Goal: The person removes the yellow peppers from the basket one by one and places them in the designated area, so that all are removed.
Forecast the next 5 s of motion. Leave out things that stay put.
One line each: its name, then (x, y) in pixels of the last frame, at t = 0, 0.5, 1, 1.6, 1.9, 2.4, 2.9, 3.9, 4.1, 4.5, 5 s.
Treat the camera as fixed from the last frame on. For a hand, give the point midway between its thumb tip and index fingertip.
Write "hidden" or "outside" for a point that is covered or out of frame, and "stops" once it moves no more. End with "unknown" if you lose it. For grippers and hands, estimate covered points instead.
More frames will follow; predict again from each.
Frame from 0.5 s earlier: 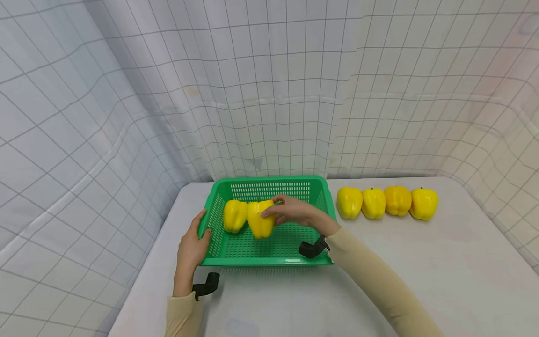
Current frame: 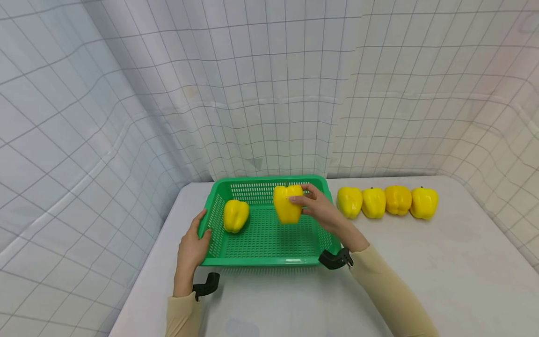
yellow bell pepper: (288, 204) (317, 201) (347, 204) (361, 217) (362, 221) (360, 229) stops
right hand: (284, 194) (313, 190) (340, 192) (358, 204) (360, 209) (357, 219) (355, 224) stops

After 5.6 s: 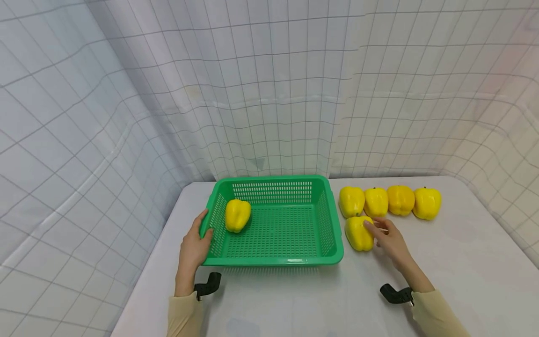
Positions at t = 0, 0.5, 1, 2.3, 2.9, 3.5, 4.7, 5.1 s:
right hand: (361, 219) (361, 207) (334, 200) (261, 203) (242, 207) (233, 208) (230, 211) (230, 212)

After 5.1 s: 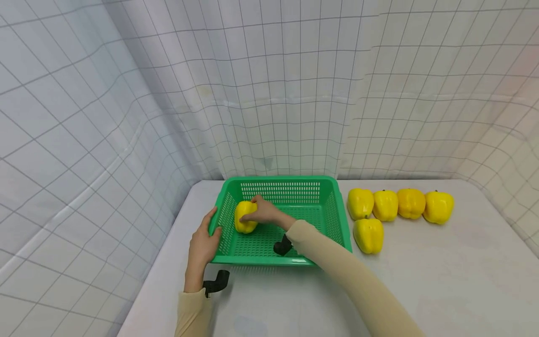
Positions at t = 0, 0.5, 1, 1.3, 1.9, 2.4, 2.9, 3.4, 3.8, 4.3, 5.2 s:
yellow bell pepper: (246, 217) (245, 218) (249, 216) (250, 217) (254, 211) (264, 202) (279, 198) (298, 198) (318, 197) (346, 201) (392, 214)
right hand: (238, 210) (237, 211) (240, 208) (241, 210) (244, 205) (256, 195) (274, 190) (291, 189) (311, 187) (339, 189) (391, 206)

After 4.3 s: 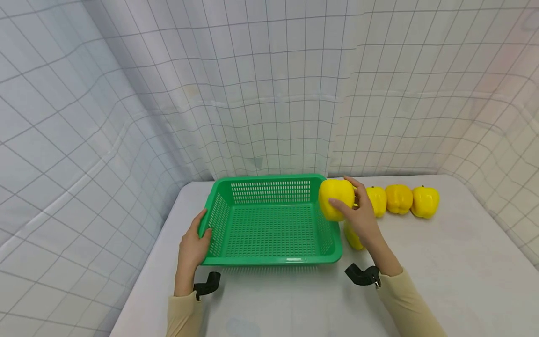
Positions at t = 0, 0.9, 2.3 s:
yellow bell pepper: (336, 199) (382, 210) (386, 229)
right hand: (330, 187) (380, 203) (382, 221)

